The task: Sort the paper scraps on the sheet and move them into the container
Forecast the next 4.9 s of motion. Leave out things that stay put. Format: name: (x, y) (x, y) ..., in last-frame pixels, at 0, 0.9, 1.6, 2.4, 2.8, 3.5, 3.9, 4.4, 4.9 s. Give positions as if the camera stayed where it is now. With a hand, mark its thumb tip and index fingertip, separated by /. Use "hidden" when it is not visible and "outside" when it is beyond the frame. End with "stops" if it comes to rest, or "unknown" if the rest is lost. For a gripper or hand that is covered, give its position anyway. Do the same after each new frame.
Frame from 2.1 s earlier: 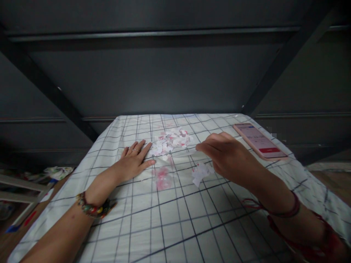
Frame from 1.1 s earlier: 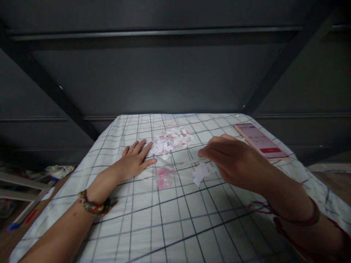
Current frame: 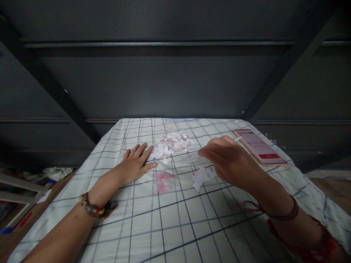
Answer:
thin white card strip: (195, 156) (194, 155) (191, 162) (189, 159) (196, 157) (192, 153) (192, 155) stops
left hand: (156, 163)/(152, 147) (156, 163)/(152, 147) (156, 163)/(152, 148) (155, 163)/(152, 147) (156, 163)/(152, 147) (156, 163)/(152, 147) (153, 163)/(168, 163) (150, 164)/(166, 163) (151, 163)/(168, 158)
right hand: (216, 154)/(201, 160) (216, 154)/(200, 159) (215, 160)/(199, 168) (205, 157)/(194, 163) (215, 153)/(202, 162) (201, 159)/(193, 164) (210, 154)/(200, 162) (214, 152)/(203, 163) (217, 153)/(201, 161)

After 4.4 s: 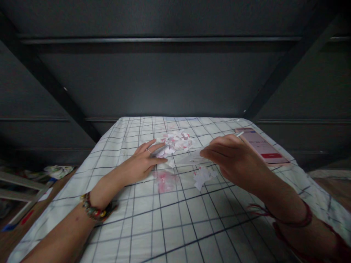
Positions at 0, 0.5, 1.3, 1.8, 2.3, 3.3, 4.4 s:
thin white card strip: (196, 156) (197, 155) (205, 152) (204, 152) (189, 152) (182, 160) (180, 157)
left hand: (151, 163)/(167, 162) (152, 163)/(169, 157) (157, 160)/(168, 156) (150, 155)/(147, 141) unknown
right hand: (217, 152)/(205, 162) (220, 152)/(203, 160) (227, 147)/(208, 152) (228, 146)/(213, 151) (210, 152)/(191, 152) (205, 159)/(185, 158) (200, 159)/(183, 157)

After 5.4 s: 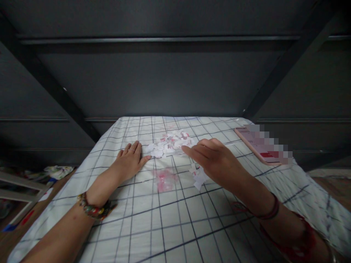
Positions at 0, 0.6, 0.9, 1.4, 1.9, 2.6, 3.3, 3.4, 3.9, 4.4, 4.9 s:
thin white card strip: (180, 150) (186, 152) (187, 151) (191, 146) (192, 148) (193, 147) (205, 145) (205, 146) (199, 150) (202, 150) (189, 144)
white paper scrap: hidden hidden hidden hidden hidden (176, 157) (182, 161) (182, 161) (182, 160) (191, 163) (193, 165)
right hand: (197, 154)/(184, 149) (212, 154)/(191, 154) (213, 152)/(193, 151) (217, 149)/(194, 146) (213, 147)/(194, 150) (213, 146)/(197, 150) (230, 145)/(211, 149) (229, 145)/(212, 150) (225, 149)/(204, 152) (229, 145)/(209, 151) (209, 147)/(188, 142)

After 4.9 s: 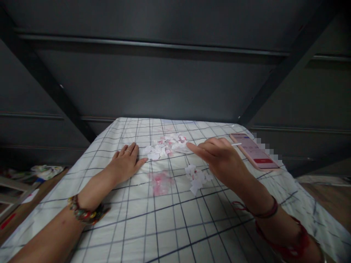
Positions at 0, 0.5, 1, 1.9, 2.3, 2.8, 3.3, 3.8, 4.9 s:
thin white card strip: (186, 148) (186, 150) (185, 150) (186, 153) (185, 153) (183, 153) (187, 154) (201, 153) (187, 159)
right hand: (205, 151)/(186, 147) (207, 153)/(187, 150) (205, 154)/(187, 152) (211, 156)/(189, 153) (210, 156)/(189, 155) (203, 155)/(186, 153) (212, 157)/(190, 154) (224, 150)/(206, 155) (207, 158)/(191, 162)

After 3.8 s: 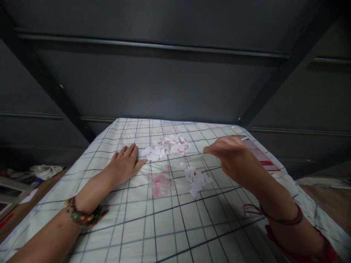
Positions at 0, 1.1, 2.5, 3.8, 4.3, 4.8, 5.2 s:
thin white card strip: (200, 155) (187, 161) (188, 149) (195, 154) (202, 153) (200, 153) (195, 156)
right hand: (224, 152)/(205, 157) (207, 160)/(190, 164) (209, 152)/(190, 148) (223, 158)/(200, 158) (227, 155)/(204, 155) (227, 155)/(203, 155) (221, 159)/(198, 161)

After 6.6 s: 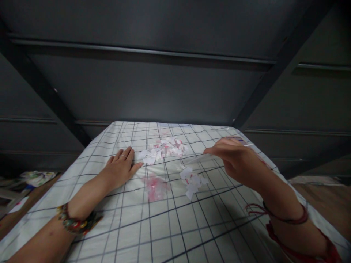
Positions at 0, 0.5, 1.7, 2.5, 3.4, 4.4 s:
thin white card strip: (200, 155) (191, 157) (200, 158) (189, 161) (184, 165) (182, 161)
right hand: (225, 156)/(203, 158) (218, 160)/(193, 158) (225, 159)/(202, 160) (216, 161)/(193, 163) (203, 162)/(186, 169) (201, 163)/(184, 167)

